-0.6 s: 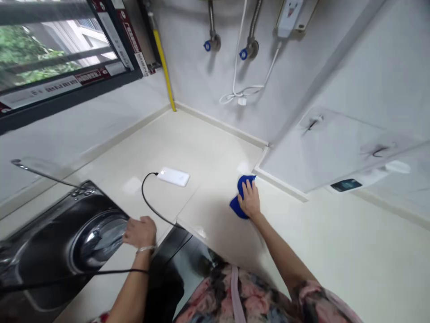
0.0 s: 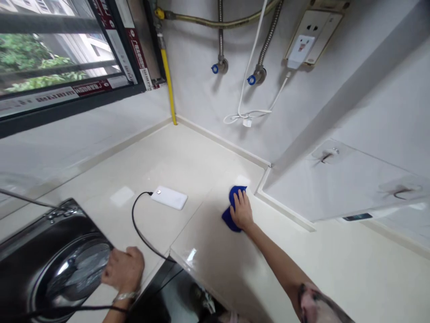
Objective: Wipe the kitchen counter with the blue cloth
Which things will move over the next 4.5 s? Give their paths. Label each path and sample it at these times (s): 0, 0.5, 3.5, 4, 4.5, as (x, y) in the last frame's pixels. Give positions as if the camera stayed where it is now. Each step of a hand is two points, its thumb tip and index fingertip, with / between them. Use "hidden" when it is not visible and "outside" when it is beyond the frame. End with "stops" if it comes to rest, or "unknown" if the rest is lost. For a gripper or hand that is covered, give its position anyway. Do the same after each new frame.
blue cleaning cloth: (234, 208) (227, 168) (301, 246) (311, 307) (217, 225)
right hand: (231, 206)/(234, 194) (222, 166)/(226, 158) (303, 245)/(303, 232) (303, 303)/(312, 287) (211, 232)/(216, 214)

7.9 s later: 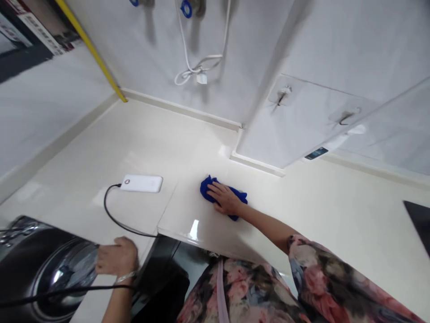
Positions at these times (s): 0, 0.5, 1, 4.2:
blue cleaning cloth: (222, 196) (219, 151) (190, 135) (214, 162)
right hand: (214, 204)/(206, 192) (208, 150)/(211, 141) (177, 136)/(179, 127) (203, 165)/(202, 154)

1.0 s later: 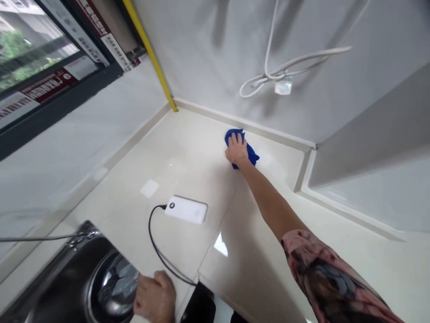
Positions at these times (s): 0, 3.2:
blue cleaning cloth: (241, 148) (271, 190)
right hand: (225, 149)/(228, 138) (257, 192)/(255, 176)

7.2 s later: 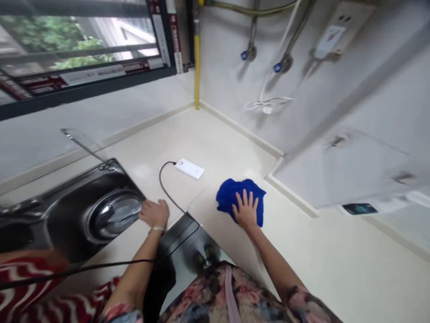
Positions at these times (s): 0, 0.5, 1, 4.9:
blue cleaning cloth: (241, 199) (239, 173) (226, 162) (235, 161)
right hand: (234, 205)/(236, 192) (230, 176)/(234, 167) (218, 167)/(219, 159) (228, 162)/(233, 156)

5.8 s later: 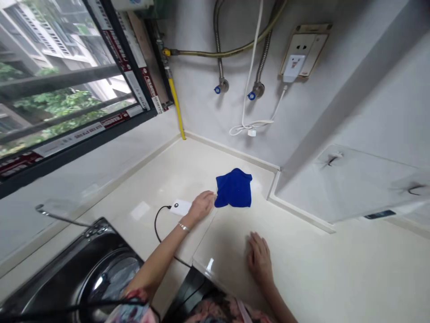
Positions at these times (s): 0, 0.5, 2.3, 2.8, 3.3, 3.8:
blue cleaning cloth: (234, 189) (231, 183) (120, 207) (141, 182) (183, 164) (220, 185)
left hand: (210, 199)/(216, 196) (230, 191)/(233, 183) (138, 204)/(125, 202) (157, 177)/(147, 175) (194, 169)/(192, 162) (224, 199)/(228, 188)

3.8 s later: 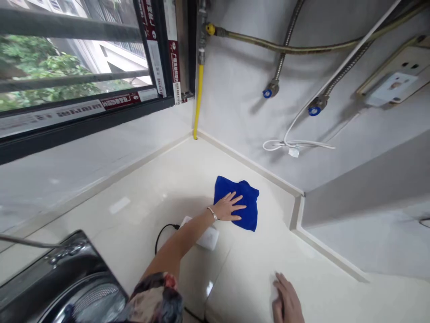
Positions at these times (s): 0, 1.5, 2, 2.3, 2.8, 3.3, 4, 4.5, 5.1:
blue cleaning cloth: (236, 202) (183, 184) (149, 168) (145, 183) (137, 214) (109, 208) (115, 235) (140, 276) outside
left hand: (240, 220)/(245, 207) (181, 179)/(181, 176) (143, 154)/(142, 155) unknown

